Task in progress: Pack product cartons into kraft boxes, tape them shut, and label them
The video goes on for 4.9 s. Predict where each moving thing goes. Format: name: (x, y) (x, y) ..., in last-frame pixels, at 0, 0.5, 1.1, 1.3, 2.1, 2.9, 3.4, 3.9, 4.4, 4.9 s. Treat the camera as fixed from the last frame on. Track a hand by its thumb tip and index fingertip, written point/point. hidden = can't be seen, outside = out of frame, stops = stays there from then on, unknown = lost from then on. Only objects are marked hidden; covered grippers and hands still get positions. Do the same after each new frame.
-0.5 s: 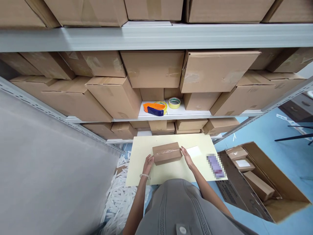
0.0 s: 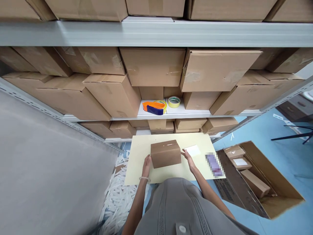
taped kraft box: (166, 153) (165, 152) (164, 146) (164, 146) (163, 148) (184, 165) (171, 159) stops
left hand: (150, 157)/(150, 155) (152, 156)/(149, 154) (150, 159)/(149, 158) (147, 155)/(147, 154) (151, 147)/(153, 148) (166, 169)/(166, 166) (159, 162)/(158, 161) (180, 156)/(177, 150) (195, 154)/(195, 148) (193, 153)/(194, 151)
right hand: (186, 151)/(181, 149) (181, 154)/(179, 151) (182, 153)/(182, 153) (183, 147)/(182, 147) (176, 146)/(175, 146) (203, 159)/(197, 160) (186, 160)/(186, 161) (195, 160)/(191, 161) (208, 161)/(204, 163) (203, 162)/(201, 164)

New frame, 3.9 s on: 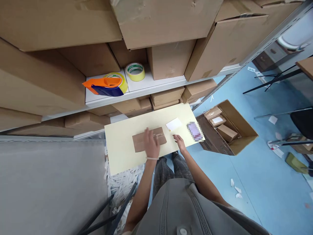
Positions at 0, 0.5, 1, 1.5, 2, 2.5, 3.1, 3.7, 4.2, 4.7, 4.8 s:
white shipping label: hidden hidden (174, 122) (177, 122) (176, 122) (152, 112) (153, 156) (154, 163) (166, 157) (170, 154) (170, 154)
left hand: (158, 138)/(154, 131) (177, 127)/(176, 122) (174, 127)/(175, 124) (176, 128)/(178, 128) (172, 130)/(175, 127) (148, 113)/(145, 119) (144, 168)/(152, 172) (147, 172)/(150, 170) (171, 158)/(175, 150) (173, 154)/(177, 148) (174, 154)/(176, 150)
right hand: (175, 135)/(173, 136) (188, 132)/(185, 134) (184, 133)/(182, 135) (180, 128)/(179, 126) (177, 128)/(171, 125) (172, 127)/(175, 120) (184, 142)/(178, 150) (175, 158)/(175, 161) (174, 156)/(170, 157) (176, 151)/(173, 154) (176, 151)/(174, 154)

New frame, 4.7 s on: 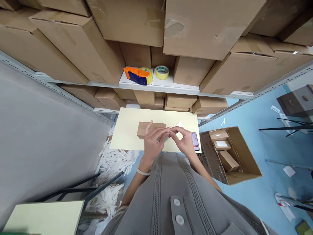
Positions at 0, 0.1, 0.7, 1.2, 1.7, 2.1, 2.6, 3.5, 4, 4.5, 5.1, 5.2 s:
white shipping label: (165, 133) (165, 133) (117, 136) (41, 223) outside (94, 155) (145, 131) (151, 128) stops
white label backing paper: hidden hidden (146, 132) (113, 132) (48, 155) hidden hidden hidden hidden hidden hidden hidden
left hand: (168, 133)/(172, 130) (168, 133)/(170, 132) (98, 143)/(100, 143) outside outside (96, 163)/(100, 160) (136, 142)/(134, 138) (144, 128)/(143, 130) (143, 129)/(141, 129) (150, 130)/(149, 123) (138, 130)/(133, 127) (135, 132)/(133, 130)
right hand: (170, 132)/(167, 134) (170, 133)/(167, 135) (164, 135)/(164, 137) (116, 132)/(118, 134) (80, 158)/(66, 146) (104, 156)/(104, 160) (152, 134)/(153, 137) (158, 129)/(159, 132) (159, 129)/(163, 131) (151, 135)/(153, 126) (161, 132)/(167, 127) (164, 132)/(168, 130)

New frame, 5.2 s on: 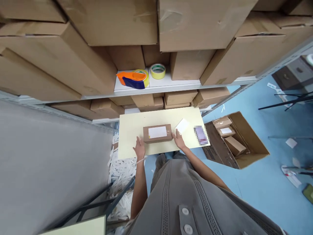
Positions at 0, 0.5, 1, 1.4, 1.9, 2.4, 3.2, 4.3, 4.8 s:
taped kraft box: (157, 134) (187, 125) (270, 128) (275, 141) hidden hidden hidden hidden hidden
white shipping label: (157, 132) (188, 122) (279, 123) hidden hidden hidden hidden hidden hidden
left hand: (142, 138)/(139, 136) (173, 127)/(172, 124) (252, 117)/(250, 116) (209, 110)/(203, 107) (160, 135)/(151, 129) outside outside outside outside
right hand: (172, 133)/(175, 129) (206, 130)/(203, 127) (309, 142)/(299, 139) (300, 158)/(292, 155) (220, 112)/(217, 103) (154, 210)/(147, 193) outside outside outside

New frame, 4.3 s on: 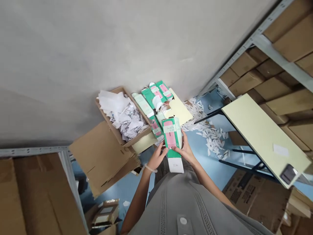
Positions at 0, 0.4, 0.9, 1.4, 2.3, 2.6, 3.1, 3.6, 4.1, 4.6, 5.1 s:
green and pink product carton: (172, 138) (216, 140) (254, 140) (261, 126) (265, 124) (274, 124) (279, 122) (293, 111) (289, 107) (302, 103) (300, 112)
pink tumbler: hidden hidden hidden hidden hidden hidden (276, 121) outside outside outside outside
left hand: (167, 148)/(167, 139) (230, 154)/(222, 139) (266, 139)/(263, 137) (267, 123)/(267, 120) (271, 125)/(270, 121) (273, 125)/(273, 121) (272, 125)/(278, 119) outside outside outside outside/(312, 85)
right hand: (173, 147)/(182, 129) (233, 156)/(239, 137) (272, 141)/(263, 139) unknown

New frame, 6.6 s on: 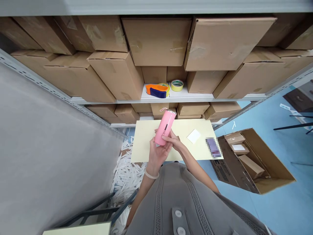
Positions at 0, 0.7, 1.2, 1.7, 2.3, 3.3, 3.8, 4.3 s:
green and pink product carton: hidden (173, 141) (173, 141) (173, 141) (173, 141) (162, 142) (175, 137) (175, 140)
pink tumbler: (165, 127) (170, 122) (158, 128) (172, 133) (163, 133) (199, 154) (195, 137) (184, 139)
left hand: (155, 136)/(163, 136) (160, 136)/(169, 139) (165, 141)/(158, 133) (170, 145)/(155, 134) (173, 138)/(155, 125) (174, 145)/(175, 138) (179, 146)/(179, 136) (179, 146)/(174, 137)
right hand: (162, 138)/(161, 129) (170, 133)/(173, 123) (160, 146)/(166, 123) (182, 136)/(178, 121) (171, 134)/(167, 138) (204, 154)/(211, 151) (197, 141)/(205, 134) (182, 143)/(187, 135)

